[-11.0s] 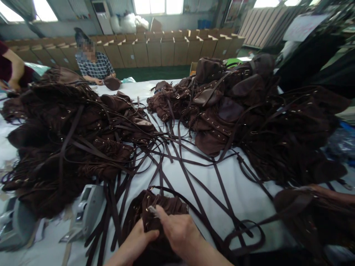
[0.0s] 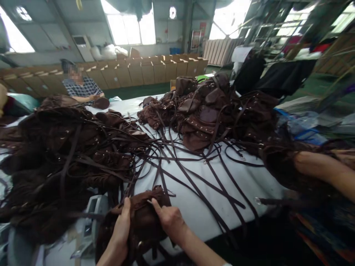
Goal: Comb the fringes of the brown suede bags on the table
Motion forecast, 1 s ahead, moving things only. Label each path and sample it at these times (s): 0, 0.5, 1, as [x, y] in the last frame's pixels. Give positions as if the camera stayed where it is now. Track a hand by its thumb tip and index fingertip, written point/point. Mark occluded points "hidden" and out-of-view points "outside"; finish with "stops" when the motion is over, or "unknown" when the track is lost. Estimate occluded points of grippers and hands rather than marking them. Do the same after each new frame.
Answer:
brown suede fringed bag: [138, 223] [144, 245] hidden
small pale comb brush: [152, 203] [197, 207] [192, 191]
left hand: [132, 199]/[143, 203] [135, 220]/[142, 223] unknown
right hand: [161, 211]/[153, 198] [187, 202]/[186, 195] [194, 197]/[188, 188]

